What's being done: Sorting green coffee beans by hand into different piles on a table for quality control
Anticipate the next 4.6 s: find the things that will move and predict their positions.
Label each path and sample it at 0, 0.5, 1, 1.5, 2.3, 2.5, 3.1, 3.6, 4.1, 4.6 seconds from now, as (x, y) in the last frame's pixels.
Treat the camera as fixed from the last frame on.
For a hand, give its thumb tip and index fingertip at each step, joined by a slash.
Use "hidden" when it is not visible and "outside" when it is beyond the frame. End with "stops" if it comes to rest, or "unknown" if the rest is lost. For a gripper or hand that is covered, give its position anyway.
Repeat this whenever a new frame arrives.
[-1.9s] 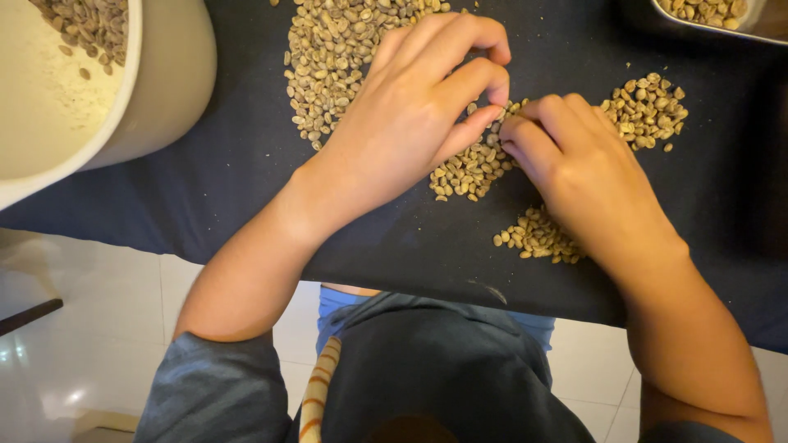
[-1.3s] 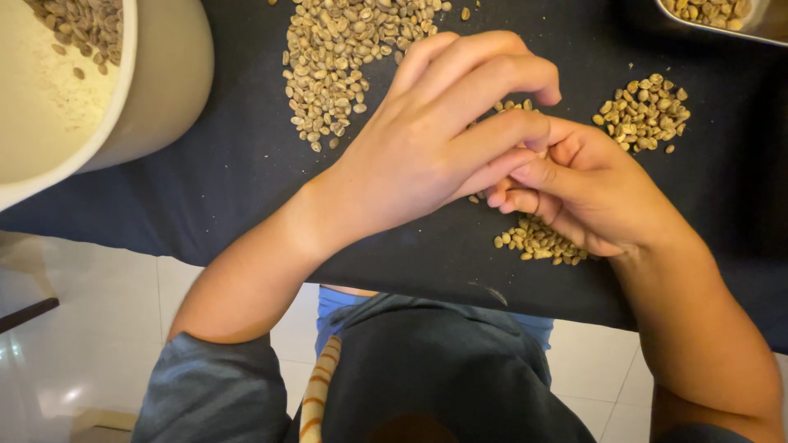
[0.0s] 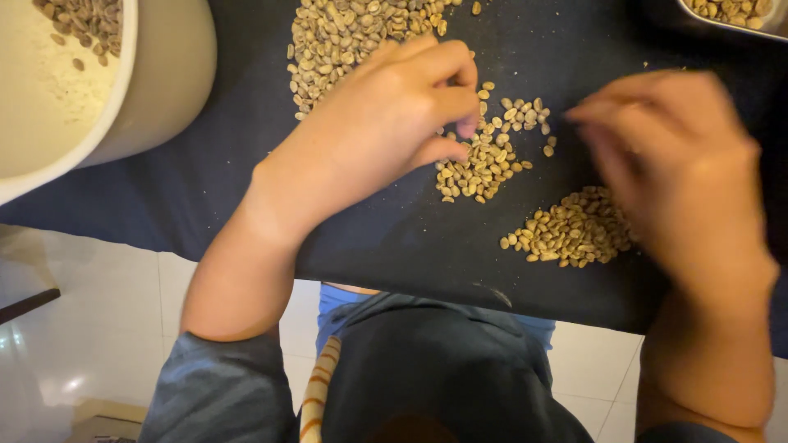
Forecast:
green coffee bean: hidden hidden hidden hidden hidden hidden (449, 118) (550, 135) (650, 123) hidden
left hand: (461, 159)/(456, 135) (482, 163)/(475, 158) (492, 118)/(485, 113) (473, 138)/(450, 142) (467, 95)/(465, 89) (466, 98)/(459, 90) (445, 103)/(436, 105) (547, 133)/(549, 151) (444, 117)/(426, 106) (448, 125)/(451, 125)
right hand: (589, 123)/(578, 114) (537, 144)/(529, 117) (507, 166)/(494, 145) (526, 154)/(512, 143) (529, 135)/(518, 124) (529, 151)/(504, 133) (560, 117)/(534, 112) (539, 128)/(560, 132) (648, 119)/(659, 107) (542, 130)/(540, 127)

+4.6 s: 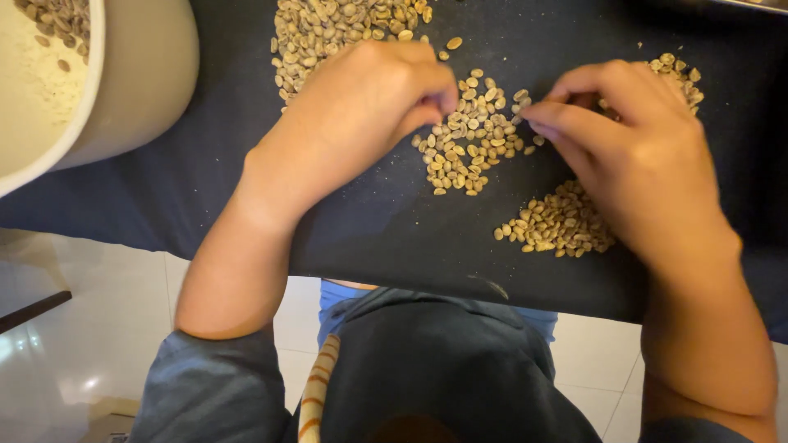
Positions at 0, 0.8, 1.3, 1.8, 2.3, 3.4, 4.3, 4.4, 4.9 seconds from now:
left hand: (435, 116)/(439, 116) (469, 121)/(486, 112) (471, 133)/(460, 133) (463, 99)/(473, 85) (470, 92)/(470, 81) (472, 83)/(472, 78) (480, 83)/(470, 78) (477, 79)/(468, 75) (467, 75)/(459, 82)
right hand: (531, 118)/(529, 114) (519, 122)/(501, 118) (556, 96)/(531, 99) (547, 96)/(496, 101) (500, 135)/(479, 131) (469, 170)/(465, 153) (475, 190)/(443, 152) (473, 183)/(448, 154) (483, 182)/(443, 165)

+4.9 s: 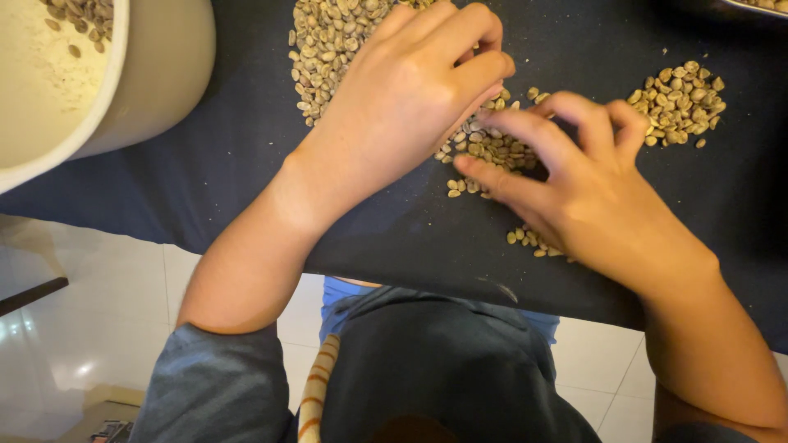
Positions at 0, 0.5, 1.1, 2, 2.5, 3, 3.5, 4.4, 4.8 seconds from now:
left hand: (492, 73)/(484, 80) (495, 80)/(472, 89) (483, 142)/(470, 143) (477, 96)/(468, 97) (468, 95)/(465, 95) (482, 106)/(461, 104) (490, 127)/(519, 99) (499, 112)/(491, 119) (525, 130)/(519, 125)
right hand: (499, 182)/(460, 164) (559, 145)/(525, 116) (566, 150)/(528, 133) (512, 173)/(494, 155) (528, 165)/(503, 154) (570, 109)/(559, 116) (564, 108)/(556, 104) (563, 105)/(563, 107) (565, 104)/(573, 84)

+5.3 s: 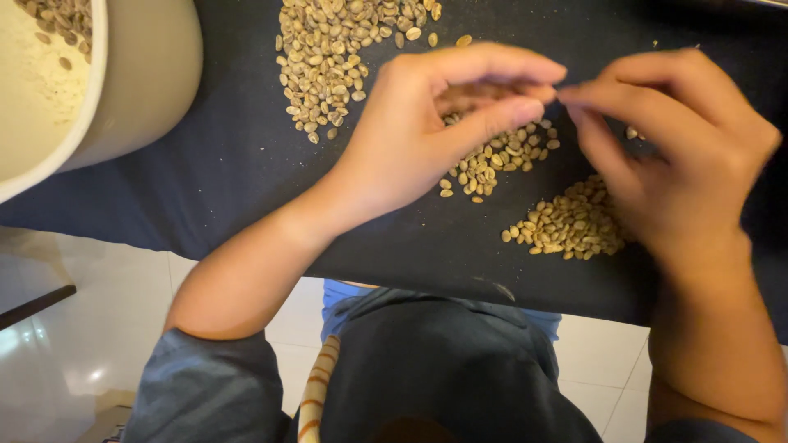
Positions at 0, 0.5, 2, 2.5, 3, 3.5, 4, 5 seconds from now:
green coffee bean: hidden hidden hidden hidden hidden hidden (470, 80) (534, 121)
left hand: (540, 113)/(558, 77) (504, 57)/(528, 45) (448, 76)/(475, 64) (449, 79)/(473, 74) (445, 80)/(478, 77) (478, 64)/(485, 63) (471, 81)/(467, 74) (539, 125)/(536, 122)
right hand: (576, 82)/(571, 90) (534, 122)/(536, 107) (623, 82)/(634, 71) (620, 82)/(626, 70) (614, 84)/(620, 72) (606, 89)/(612, 78) (601, 91)/(606, 83) (527, 125)/(543, 115)

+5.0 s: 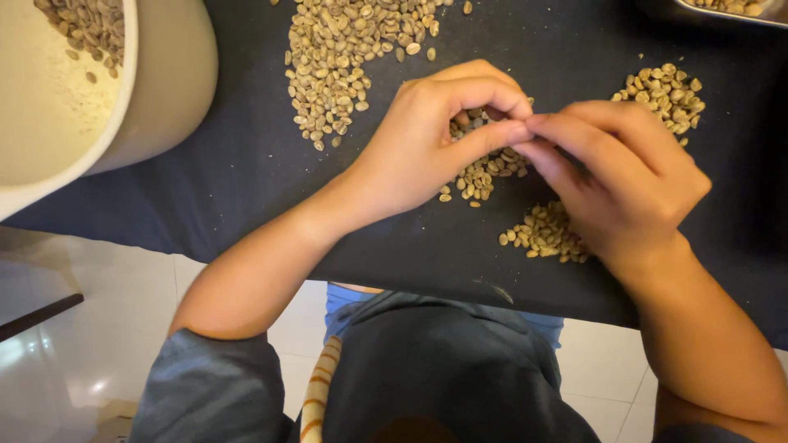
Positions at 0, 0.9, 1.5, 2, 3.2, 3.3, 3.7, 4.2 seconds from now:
green coffee bean: (548, 151) (548, 151) (548, 151) (548, 152) (594, 106) (586, 112) (690, 85) (665, 103)
green coffee bean: (527, 127) (638, 106) hidden hidden hidden hidden hidden hidden
left hand: (530, 130)/(529, 128) (502, 81)/(531, 62) (503, 87)/(523, 72) (500, 88)/(520, 73) (503, 96)/(520, 82) (502, 96)/(519, 82) (504, 100)/(521, 86) (498, 91)/(514, 77)
right hand: (520, 130)/(536, 122) (641, 97)/(652, 101) (561, 157)/(564, 136) (555, 159)/(558, 147) (597, 116)/(599, 93) (590, 120)/(590, 102) (688, 84)/(702, 72) (671, 107)/(673, 98)

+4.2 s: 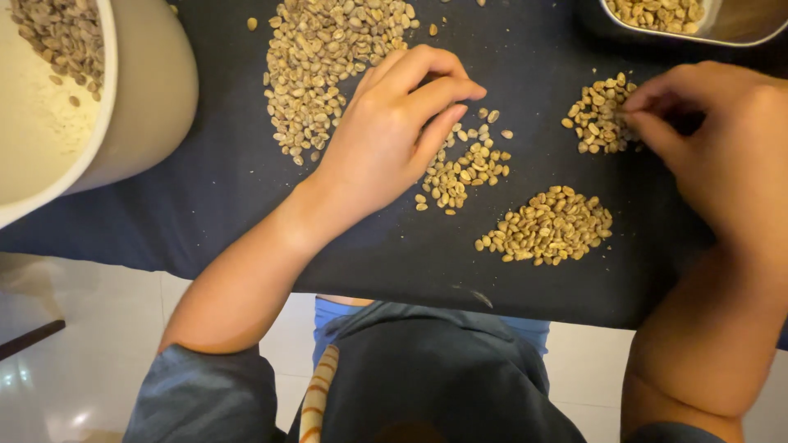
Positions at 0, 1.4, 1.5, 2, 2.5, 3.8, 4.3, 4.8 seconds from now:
left hand: (463, 104)/(477, 91) (389, 166)/(414, 157) (406, 164)/(420, 169) (432, 162)/(439, 167) (434, 149)/(437, 141) (401, 193)/(418, 172) (429, 142)/(433, 131) (437, 226)/(469, 188)
right hand: (629, 115)/(629, 107) (493, 168)/(472, 166) (498, 163)/(478, 155) (506, 142)/(492, 130) (523, 121)/(504, 113) (501, 168)/(450, 153) (511, 163)/(499, 172) (523, 140)/(508, 129)

